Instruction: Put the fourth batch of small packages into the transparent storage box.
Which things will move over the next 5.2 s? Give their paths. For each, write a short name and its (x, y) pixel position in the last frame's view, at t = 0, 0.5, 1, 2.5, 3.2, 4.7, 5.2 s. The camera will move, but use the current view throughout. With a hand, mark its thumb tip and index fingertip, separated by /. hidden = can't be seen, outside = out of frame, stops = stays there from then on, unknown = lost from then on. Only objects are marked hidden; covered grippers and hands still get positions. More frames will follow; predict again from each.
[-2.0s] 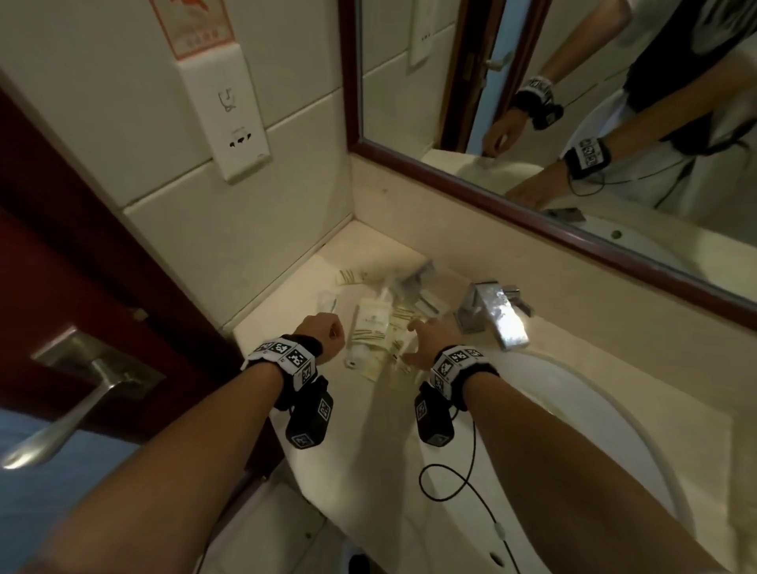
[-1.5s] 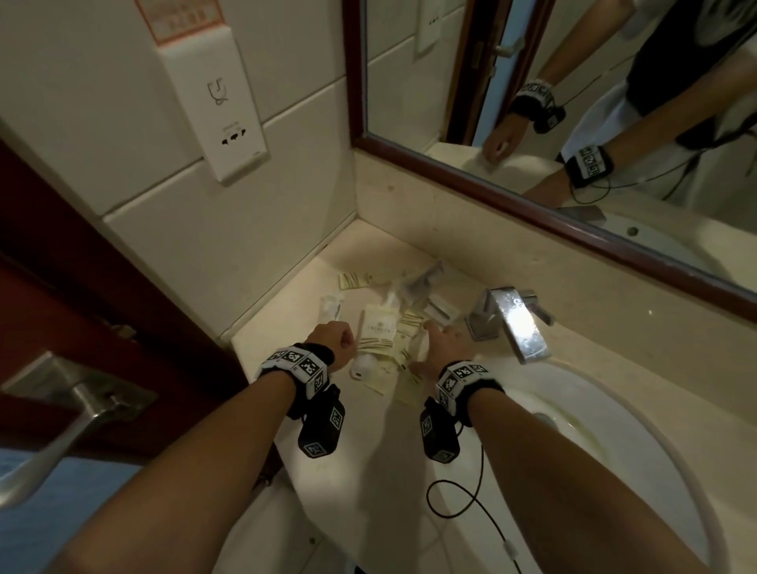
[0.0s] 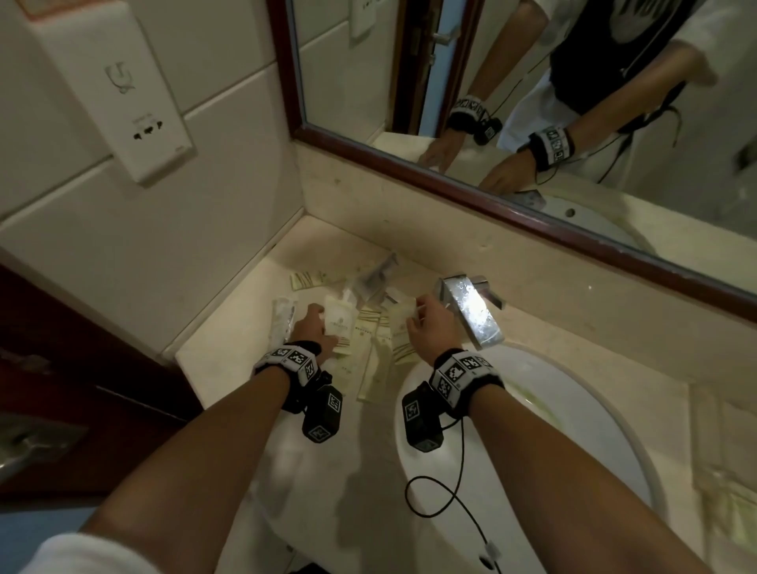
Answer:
small cream package with gold stripes: (339, 323) (348, 288) (461, 302) outside outside outside outside
small cream package with gold stripes: (402, 329) (408, 305) (538, 328) outside outside hidden hidden
left hand: (335, 337)/(325, 319) (343, 303)/(339, 303) (448, 316)/(447, 312) outside outside outside outside
right hand: (410, 318)/(412, 307) (421, 295)/(427, 280) (560, 330)/(566, 308) outside outside outside outside

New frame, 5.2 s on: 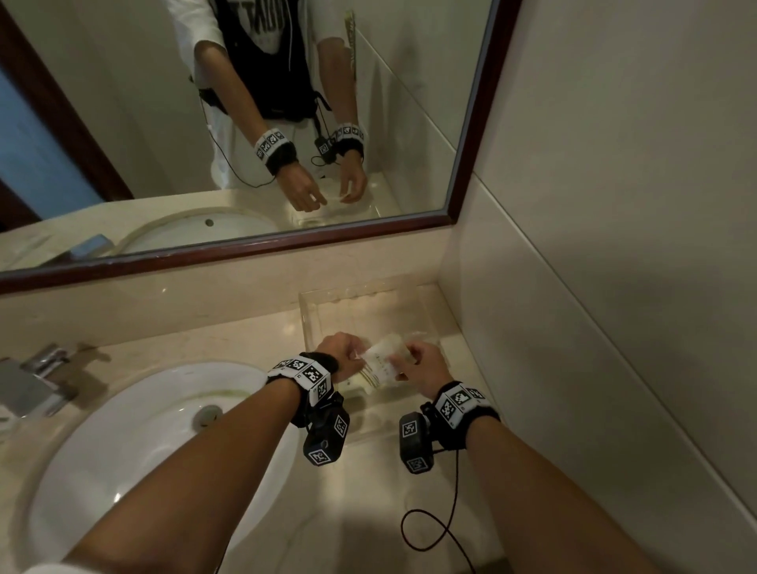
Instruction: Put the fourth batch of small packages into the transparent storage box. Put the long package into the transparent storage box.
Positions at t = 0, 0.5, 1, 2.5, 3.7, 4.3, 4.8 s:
small cream package with gold stripes: (386, 359) (369, 372) (357, 372) stops
left hand: (361, 360)/(361, 355) (349, 366)/(353, 366) (339, 357)/(344, 358) (47, 426)/(52, 428) outside outside outside
right hand: (389, 356)/(392, 354) (416, 365)/(424, 363) (413, 360)/(418, 358) (155, 368)/(158, 361) outside outside outside/(3, 460)

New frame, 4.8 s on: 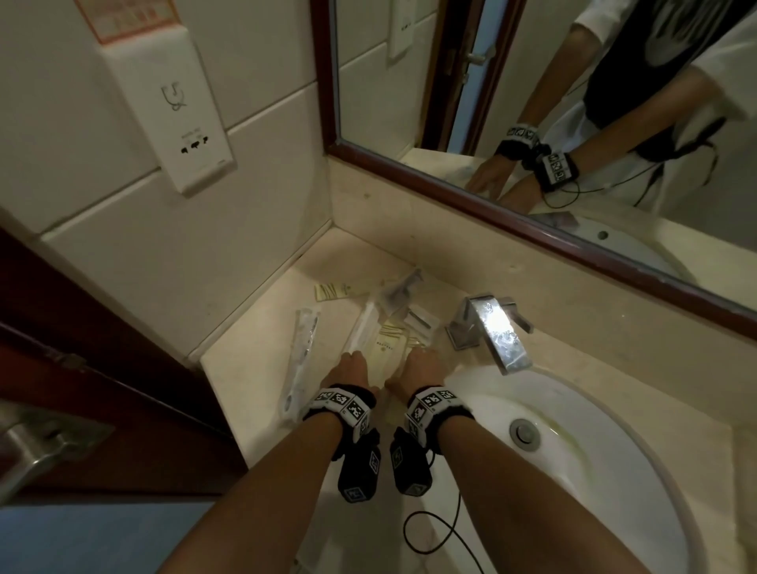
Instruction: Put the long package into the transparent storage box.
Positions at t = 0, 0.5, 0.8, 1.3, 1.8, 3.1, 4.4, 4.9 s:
long cream package with gold stripes: (382, 354) (392, 361) (386, 366) (399, 363) (493, 372) outside outside outside
long cream package with gold stripes: (409, 347) (420, 348) (409, 383) (426, 386) (546, 398) outside outside outside
left hand: (377, 386)/(358, 365) (367, 385)/(356, 381) (380, 394)/(356, 377) (382, 392)/(368, 391) (476, 407)/(464, 394) outside outside outside
right hand: (386, 378)/(414, 359) (402, 378)/(408, 373) (406, 381)/(410, 375) (424, 377)/(460, 313) (563, 384)/(571, 361) outside outside outside

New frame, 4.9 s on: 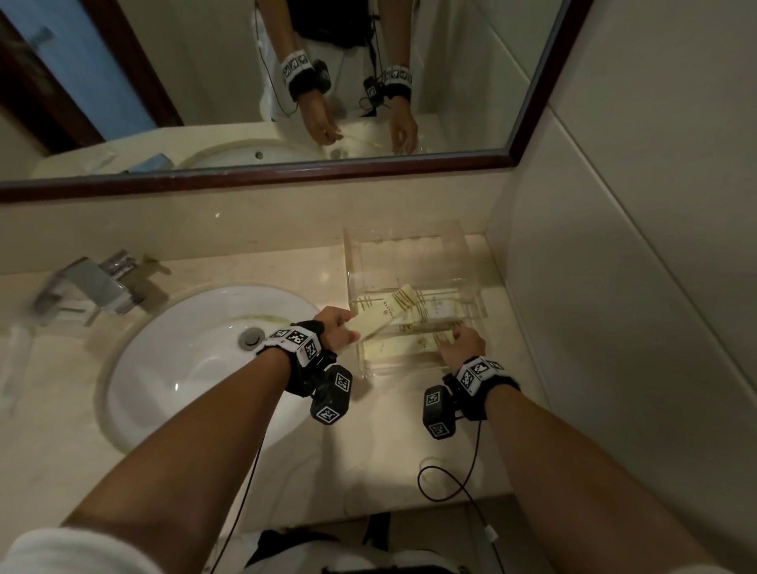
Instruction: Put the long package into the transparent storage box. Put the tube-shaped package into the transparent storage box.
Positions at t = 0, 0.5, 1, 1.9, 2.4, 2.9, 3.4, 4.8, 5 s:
long cream package with gold stripes: (378, 314) (373, 313) (398, 321) (405, 342) (404, 344) (391, 342) stops
left hand: (356, 334)/(355, 329) (349, 334)/(349, 331) (374, 337)/(370, 329) (362, 326)/(362, 326) (365, 324)/(366, 325) (364, 308)/(362, 310) (254, 277)/(251, 282) outside outside
right hand: (447, 345)/(454, 337) (450, 346)/(453, 342) (435, 307)/(436, 312) (449, 332)/(442, 344) (444, 342)/(446, 347) (432, 305)/(431, 311) (318, 255)/(322, 253) outside outside

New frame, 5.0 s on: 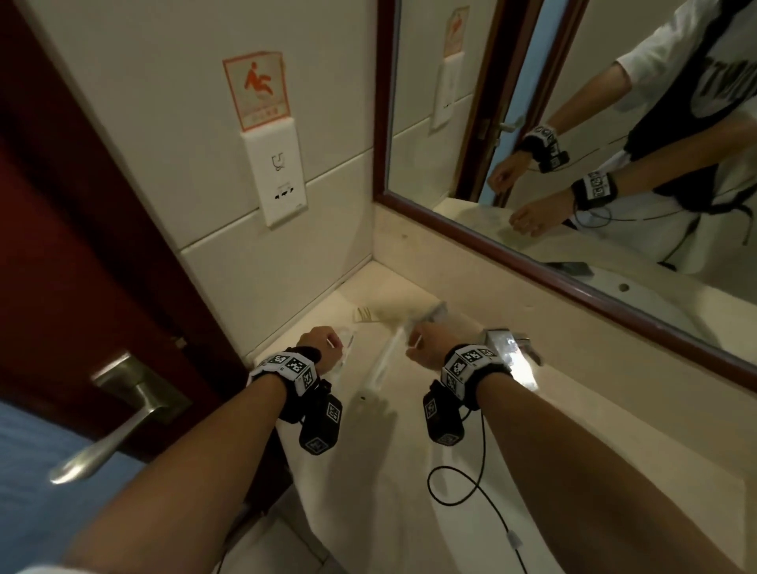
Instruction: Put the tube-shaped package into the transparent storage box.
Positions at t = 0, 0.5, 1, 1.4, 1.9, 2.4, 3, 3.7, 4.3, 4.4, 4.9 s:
long cream package with gold stripes: (377, 314) (377, 314) (377, 314) (371, 319) (386, 280) (470, 300) (734, 436) outside outside outside outside
translucent white tube-shaped package: (341, 348) (341, 348) (340, 355) (341, 350) (346, 329) (409, 313) (605, 376) outside outside outside outside
left hand: (338, 349)/(339, 348) (333, 347)/(331, 341) (341, 362)/(329, 349) (343, 367)/(334, 357) (338, 343)/(334, 340) (402, 327)/(398, 334) (603, 403)/(605, 396) outside outside outside outside
right hand: (407, 350)/(412, 345) (383, 330)/(388, 313) (392, 320)/(381, 314) (384, 319)/(379, 313) (385, 286)/(385, 283) (483, 291)/(492, 310) outside outside outside outside outside

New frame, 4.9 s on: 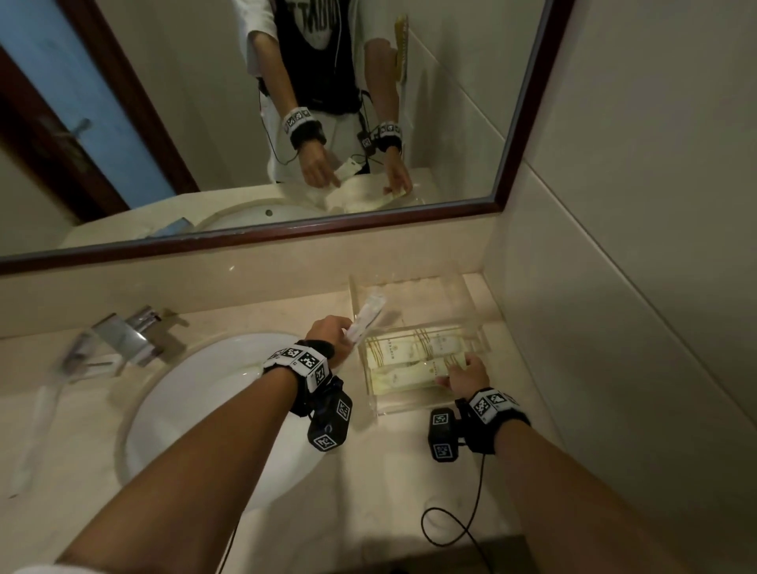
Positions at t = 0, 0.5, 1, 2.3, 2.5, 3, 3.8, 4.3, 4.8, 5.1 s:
translucent white tube-shaped package: (364, 320) (361, 322) (365, 321) (425, 356) (427, 368) (426, 393) (423, 396) (420, 400) stops
left hand: (348, 334)/(353, 338) (349, 336)/(353, 337) (353, 335)/(355, 335) (384, 367)/(379, 364) (382, 377)/(381, 375) (383, 397)/(380, 394) (378, 403)/(378, 393) (383, 401)/(383, 399) (386, 391)/(381, 401) (385, 388)/(380, 401)
right hand: (456, 368)/(462, 359) (453, 380)/(463, 370) (452, 377)/(458, 370) (458, 344)/(457, 344) (465, 356)/(465, 356) (467, 385)/(464, 384) (470, 388)/(468, 388) (472, 384)/(468, 393) (457, 384)/(464, 403) (458, 386)/(461, 401)

